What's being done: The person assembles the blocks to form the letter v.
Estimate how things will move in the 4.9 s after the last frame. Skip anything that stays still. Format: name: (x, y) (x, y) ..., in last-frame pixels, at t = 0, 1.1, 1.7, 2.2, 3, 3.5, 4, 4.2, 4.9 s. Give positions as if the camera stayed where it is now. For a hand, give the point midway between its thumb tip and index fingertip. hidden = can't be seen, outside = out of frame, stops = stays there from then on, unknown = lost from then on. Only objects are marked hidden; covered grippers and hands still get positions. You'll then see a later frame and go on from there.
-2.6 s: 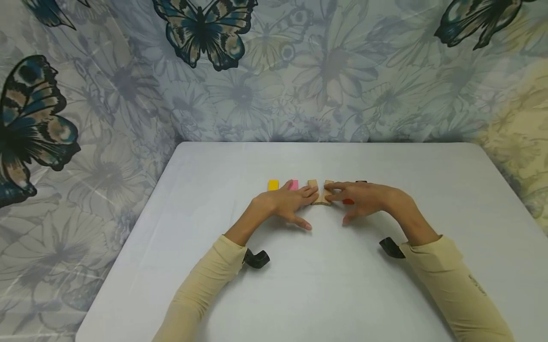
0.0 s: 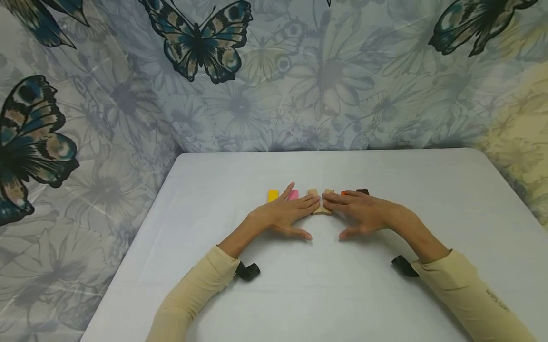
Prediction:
orange block: hidden (348, 203) (350, 198) (343, 179) (333, 182) stops
right hand: (340, 220) (356, 207) (358, 201) (350, 182) (342, 184) (340, 187) stops

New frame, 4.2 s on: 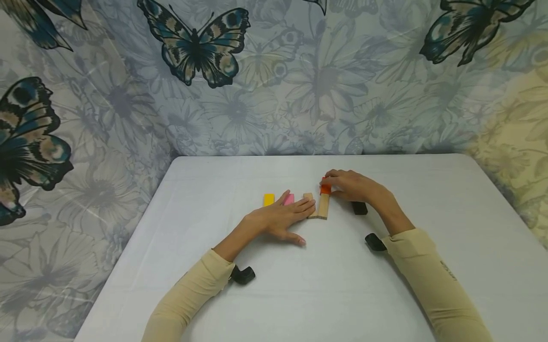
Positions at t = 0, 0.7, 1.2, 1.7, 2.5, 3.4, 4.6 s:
dark brown block: (359, 206) (359, 206) (359, 206) (359, 206) (359, 206) (359, 205) (340, 175)
right hand: (335, 191) (334, 192) (336, 190) (351, 190) (362, 207) (366, 210) (348, 178)

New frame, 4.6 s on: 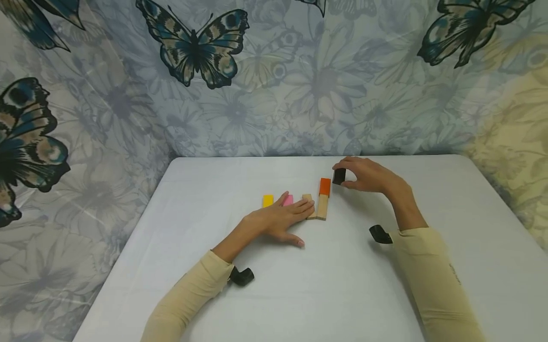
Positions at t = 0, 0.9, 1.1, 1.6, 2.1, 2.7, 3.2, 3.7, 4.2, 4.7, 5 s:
dark brown block: (339, 176) (327, 171) stops
right hand: (347, 178) (337, 172) (335, 174) (334, 176) (335, 175) (335, 176) (334, 189) (335, 193) stops

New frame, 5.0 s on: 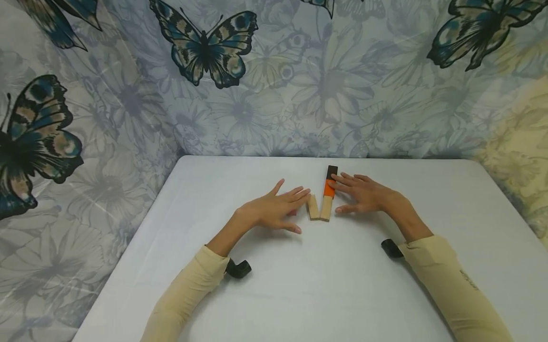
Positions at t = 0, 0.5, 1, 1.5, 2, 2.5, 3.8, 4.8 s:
pink block: (292, 212) (292, 212) (292, 205) (295, 196) (306, 184) (309, 186) stops
left hand: (314, 214) (298, 203) (302, 207) (305, 198) (316, 184) (319, 184) (322, 187) (289, 201)

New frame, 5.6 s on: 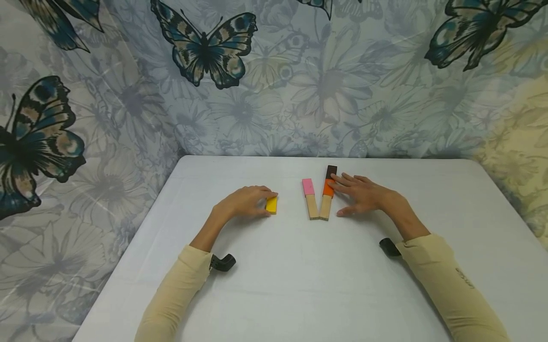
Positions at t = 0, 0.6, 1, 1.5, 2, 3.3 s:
yellow block: (271, 204) (279, 192) (290, 182) (302, 167) (305, 171) (306, 173)
left hand: (281, 206) (288, 194) (300, 183) (312, 168) (314, 170) (316, 173)

